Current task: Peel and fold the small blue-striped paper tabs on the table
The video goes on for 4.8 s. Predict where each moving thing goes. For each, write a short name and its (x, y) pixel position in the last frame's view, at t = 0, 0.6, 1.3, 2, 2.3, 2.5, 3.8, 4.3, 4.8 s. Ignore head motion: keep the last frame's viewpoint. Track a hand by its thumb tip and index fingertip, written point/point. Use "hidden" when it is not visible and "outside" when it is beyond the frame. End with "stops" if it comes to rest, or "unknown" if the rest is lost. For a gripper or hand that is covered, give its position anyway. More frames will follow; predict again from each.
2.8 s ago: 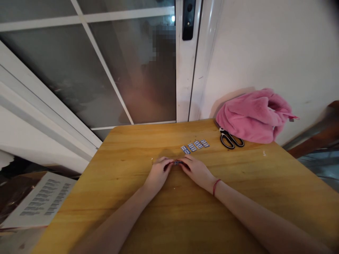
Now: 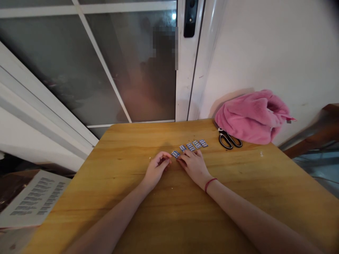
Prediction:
bunch of blue-striped paper tabs: (194, 145) (194, 145) (192, 146) (180, 158) (177, 164) (178, 166) (178, 170) (174, 168) (170, 174)
left hand: (170, 160)/(171, 158) (170, 160)/(171, 159) (169, 165)/(173, 161) (175, 170)/(179, 158) (172, 172)/(179, 155) (176, 171)/(176, 153) (180, 176)/(182, 162) (175, 173)/(178, 158) (168, 171)/(173, 155)
right hand: (179, 159)/(179, 160) (180, 159)/(177, 156) (191, 149)/(197, 139) (180, 161)/(179, 147) (176, 168)/(174, 150) (182, 156)/(180, 144) (185, 154)/(180, 149) (183, 158)/(179, 150) (184, 157)/(182, 151)

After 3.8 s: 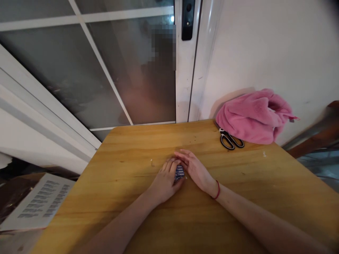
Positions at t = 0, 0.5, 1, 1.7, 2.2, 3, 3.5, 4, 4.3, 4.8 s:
bunch of blue-striped paper tabs: (179, 172) (175, 170) (172, 176) (177, 175) (178, 175) (178, 174) (178, 172) (178, 171) (178, 173) (179, 174)
left hand: (181, 178)/(184, 163) (177, 175)/(179, 160) (169, 173)/(174, 157) (171, 175)/(179, 163) (175, 179)/(181, 163) (176, 173)/(179, 161) (178, 178)/(181, 164) (181, 178)/(182, 160) (183, 182)/(181, 161) (183, 182)/(184, 163)

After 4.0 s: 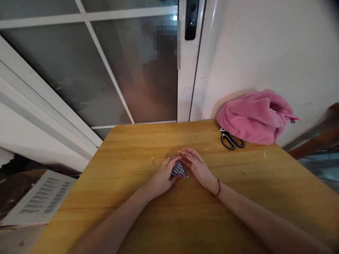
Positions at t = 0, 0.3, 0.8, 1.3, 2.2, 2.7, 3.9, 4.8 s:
bunch of blue-striped paper tabs: (179, 169) (179, 171) (180, 172) (180, 174) (179, 175) (178, 175) (177, 176) (175, 169)
left hand: (182, 176)/(183, 159) (183, 180)/(182, 159) (184, 180)/(185, 162) (182, 179)/(188, 164) (183, 178)/(188, 165) (184, 182)/(183, 170) (182, 184)/(185, 171) (174, 169)/(180, 168)
right hand: (187, 155)/(186, 151) (186, 156)/(184, 152) (186, 157)/(184, 152) (185, 159)/(183, 153) (188, 155)/(185, 152) (191, 153)/(188, 151) (184, 161)/(179, 159) (186, 158)/(180, 160)

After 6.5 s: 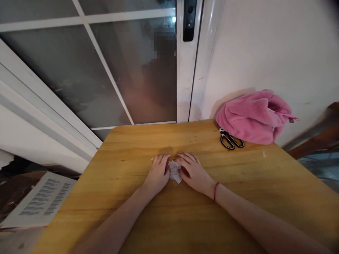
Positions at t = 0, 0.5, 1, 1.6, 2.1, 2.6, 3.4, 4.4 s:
bunch of blue-striped paper tabs: (175, 171) (175, 171) (176, 170) (175, 170) (174, 166) (180, 162) (179, 170) (178, 176)
left hand: (166, 166)/(173, 157) (165, 169)/(174, 158) (166, 169)/(175, 159) (169, 166)/(174, 157) (171, 166)/(175, 159) (177, 170)/(170, 153) (180, 175)/(179, 157) (183, 179)/(180, 157)
right hand: (182, 170)/(174, 162) (181, 172)/(170, 169) (181, 171)/(173, 169) (182, 167)/(172, 158) (183, 166)/(175, 160) (192, 157)/(191, 144) (186, 157)/(182, 149) (186, 160)/(182, 152)

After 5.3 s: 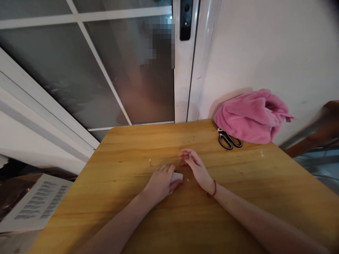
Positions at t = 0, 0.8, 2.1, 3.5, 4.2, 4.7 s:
bunch of blue-striped paper tabs: (176, 178) (176, 183) (169, 165) (172, 166) (173, 164) (172, 162)
left hand: (182, 181)/(176, 175) (182, 183)/(177, 180) (170, 160)/(170, 159) (176, 164)/(175, 160) (175, 164)/(174, 162) (176, 169)/(176, 157)
right hand: (185, 156)/(183, 152) (185, 157)/(183, 154) (170, 178)/(170, 168) (175, 168)/(176, 167) (179, 160)/(181, 158) (182, 158)/(185, 153)

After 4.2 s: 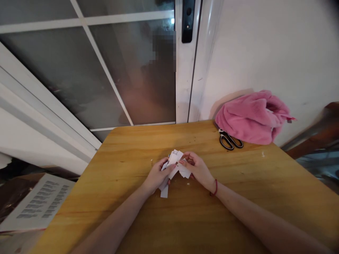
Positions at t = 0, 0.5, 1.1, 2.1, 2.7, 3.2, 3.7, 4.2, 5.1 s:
bunch of blue-striped paper tabs: (174, 164) (174, 162) (172, 162) (168, 161) (171, 164) (170, 164) stops
left hand: (177, 164)/(175, 162) (178, 169)/(177, 157) (177, 164)/(175, 164) (175, 163)/(173, 160) (175, 165)/(170, 160) (174, 162)/(175, 161) (177, 165)/(169, 168) (172, 161)/(172, 160) (175, 164)/(171, 150)
right hand: (181, 160)/(182, 158) (184, 158)/(186, 153) (178, 167)/(178, 155) (173, 174)/(178, 172) (178, 165)/(180, 170) (179, 163)/(180, 167) (176, 170)/(177, 166) (186, 157)/(185, 151) (175, 172)/(175, 159)

